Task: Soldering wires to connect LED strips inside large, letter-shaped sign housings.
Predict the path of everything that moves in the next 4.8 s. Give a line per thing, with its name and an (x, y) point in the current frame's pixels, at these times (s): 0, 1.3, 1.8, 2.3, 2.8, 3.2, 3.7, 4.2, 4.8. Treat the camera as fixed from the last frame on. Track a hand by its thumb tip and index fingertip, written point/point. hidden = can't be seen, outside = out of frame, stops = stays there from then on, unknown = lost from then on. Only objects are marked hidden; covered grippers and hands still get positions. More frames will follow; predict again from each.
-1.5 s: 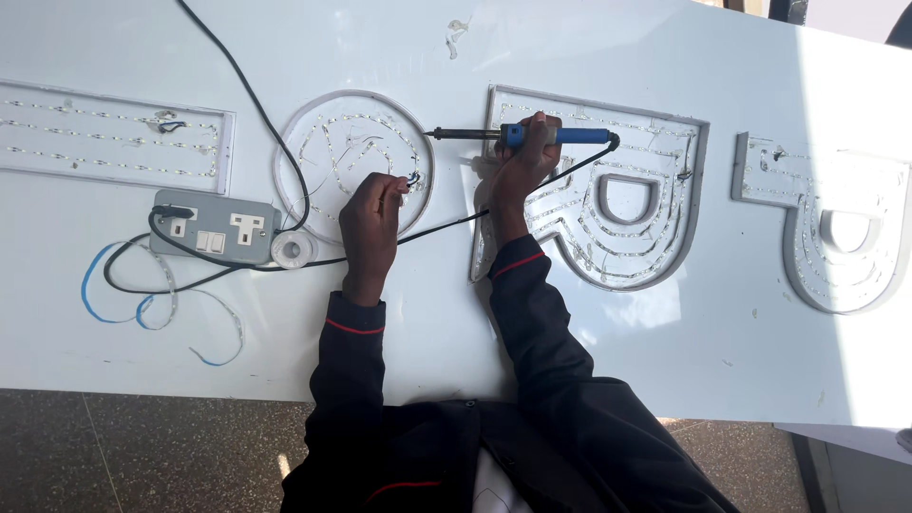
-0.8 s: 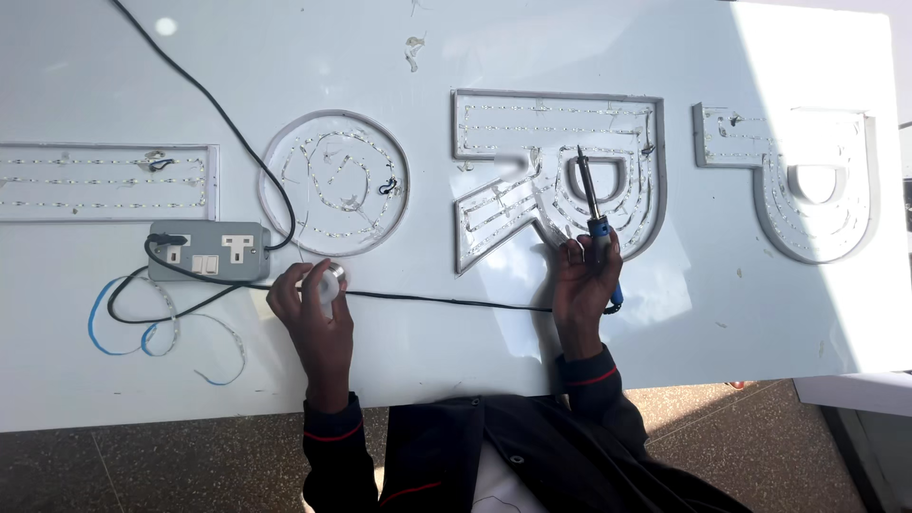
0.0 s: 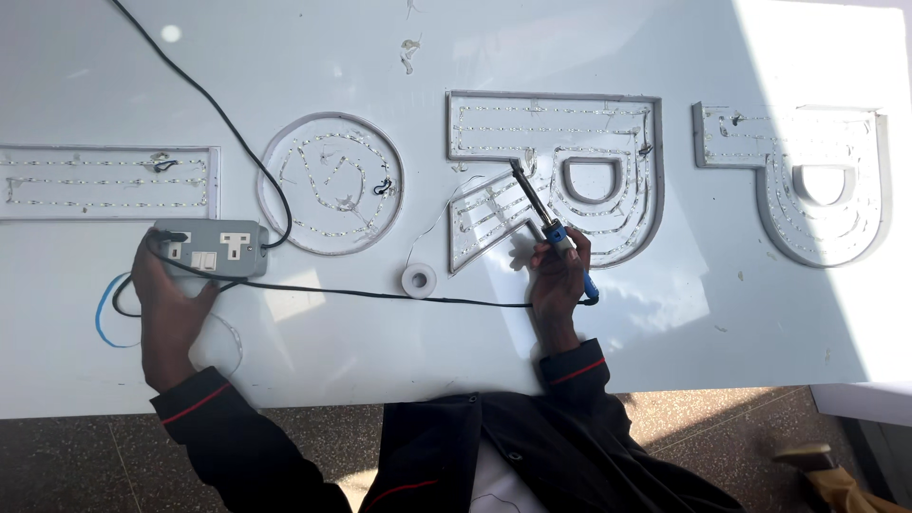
blue soldering iron: (554, 232) (565, 238) (582, 242) (657, 246) (729, 235) (755, 150) (760, 102) (745, 99) (742, 106)
white spool of solder wire: (418, 281) (418, 281) (418, 281) (428, 281) (489, 284) (561, 263) (594, 230) hidden hidden
grey double power socket box: (209, 248) (396, 88) (401, 102) stops
left hand: (197, 282)/(136, 234) (417, 112)/(369, 79) (390, 168)/(373, 144) (448, 282)/(427, 241) (512, 284)/(499, 253) (591, 259)/(574, 228) (614, 217)/(598, 194) (632, 189)/(627, 193) (629, 105)/(624, 122)
right hand: (572, 251)/(568, 234) (590, 249)/(582, 232) (604, 256)/(601, 238) (673, 251)/(667, 251) (728, 233)/(731, 231) (778, 141)/(767, 148) (780, 82)/(758, 98) (772, 78)/(750, 97) (762, 84)/(751, 101)

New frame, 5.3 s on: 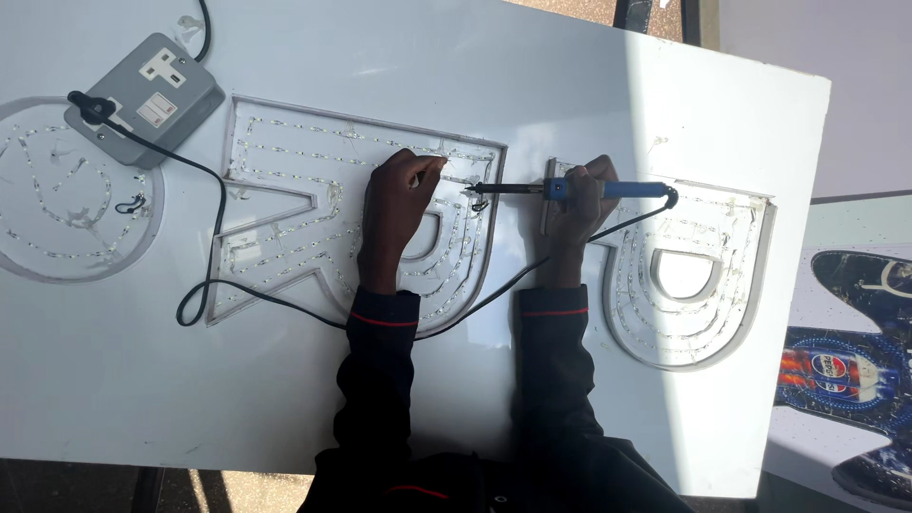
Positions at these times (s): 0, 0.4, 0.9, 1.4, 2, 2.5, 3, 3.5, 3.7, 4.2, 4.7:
blue soldering iron: (564, 190) (570, 191) (587, 180) (589, 180) (589, 179) (592, 182) (594, 182) (596, 181) (594, 181) (595, 182) (587, 162)
left hand: (436, 159)/(441, 162) (431, 165)/(434, 170) (422, 153)/(422, 156) (415, 147)/(423, 142) (427, 159)/(428, 162) (481, 228)/(478, 219) (482, 236)/(474, 215) (492, 239)/(483, 220) (491, 236)/(481, 216) (481, 271)/(480, 262) (429, 233)/(429, 235)
right hand: (575, 172)/(577, 186) (581, 174)/(583, 184) (606, 159)/(603, 176) (616, 161)/(615, 177) (617, 160)/(610, 176) (617, 161)/(610, 180) (621, 160)/(614, 178) (624, 165)/(612, 181) (621, 163)/(612, 182) (621, 165)/(610, 182) (602, 151)/(593, 158)

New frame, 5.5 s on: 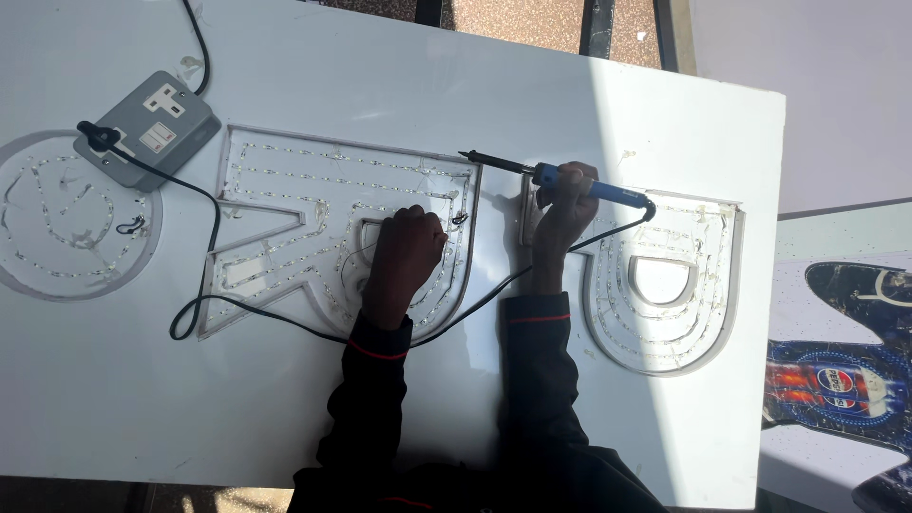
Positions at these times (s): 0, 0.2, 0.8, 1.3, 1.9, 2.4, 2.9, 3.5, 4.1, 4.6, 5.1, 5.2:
blue soldering iron: (554, 177) (554, 192) (559, 204) (583, 151) (548, 156) stops
left hand: (439, 238)/(431, 241) (448, 226)/(446, 228) (442, 212)/(442, 213) (446, 216)/(443, 215) (447, 221)/(446, 220) (449, 221)/(445, 221) (450, 223)/(446, 223) (449, 221)/(447, 219) (450, 224)/(447, 222) (449, 220)/(447, 218) stops
right hand: (575, 167)/(559, 168) (584, 172)/(556, 182) (583, 180)/(558, 197) (597, 150)/(598, 141) (542, 139)/(537, 150) (539, 138)/(534, 154) (533, 140)/(530, 155) stops

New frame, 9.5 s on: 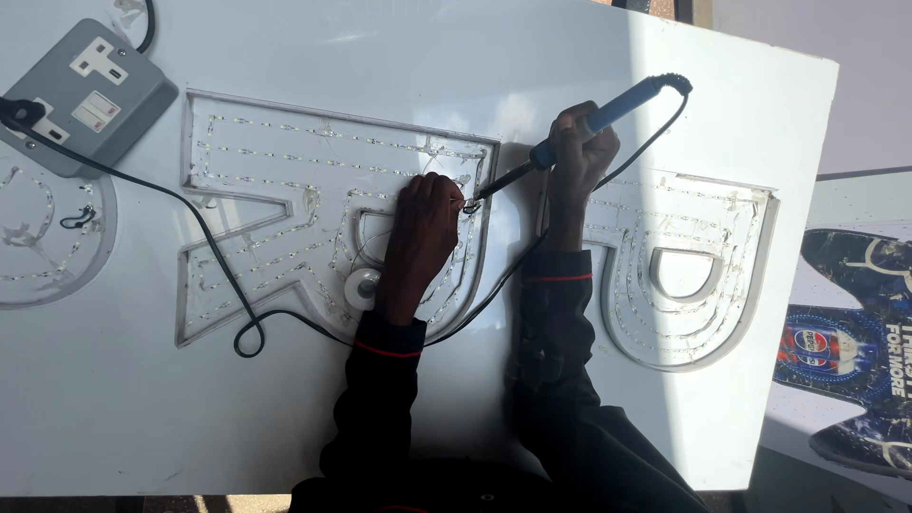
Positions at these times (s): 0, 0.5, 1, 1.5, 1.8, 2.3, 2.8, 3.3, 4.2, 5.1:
right hand: (563, 116)/(555, 132) (584, 116)/(573, 132) (562, 114)/(555, 133) stops

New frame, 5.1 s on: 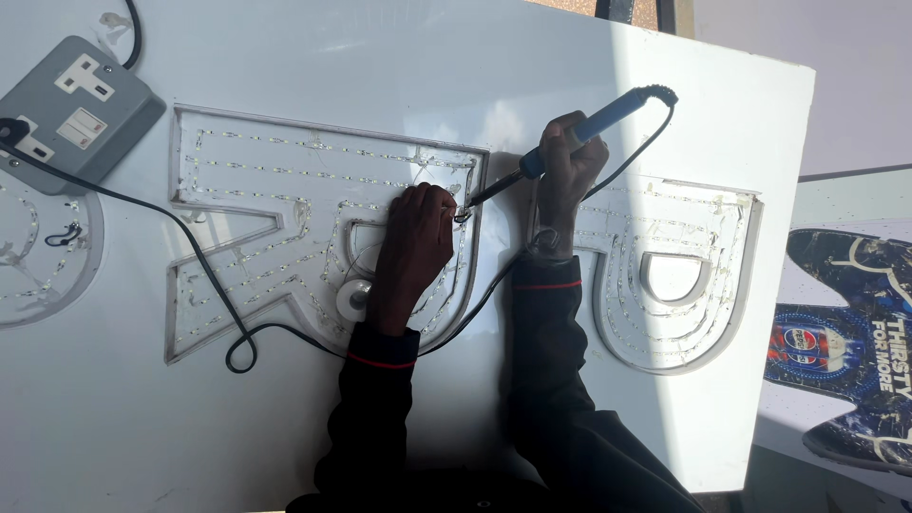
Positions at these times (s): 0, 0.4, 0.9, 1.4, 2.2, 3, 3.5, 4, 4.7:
blue soldering iron: (559, 150) (560, 150) (559, 149) (559, 153) (552, 152) (558, 152) (587, 134) (601, 136) (605, 139)
left hand: (455, 211)/(452, 212) (453, 207)/(450, 211) (456, 208)/(451, 213) (454, 211)/(450, 216) (460, 211)/(455, 216) (462, 209)/(457, 211) (328, 176)/(314, 163) (455, 200)/(442, 199) (461, 224)/(457, 218)
right hand: (549, 125)/(543, 144) (553, 123)/(545, 142) (550, 127)/(542, 143) (558, 125)/(546, 144) (550, 126)/(540, 145) (557, 125)/(546, 145) (602, 111)/(588, 124) (626, 113)/(604, 126) (633, 113)/(614, 125)

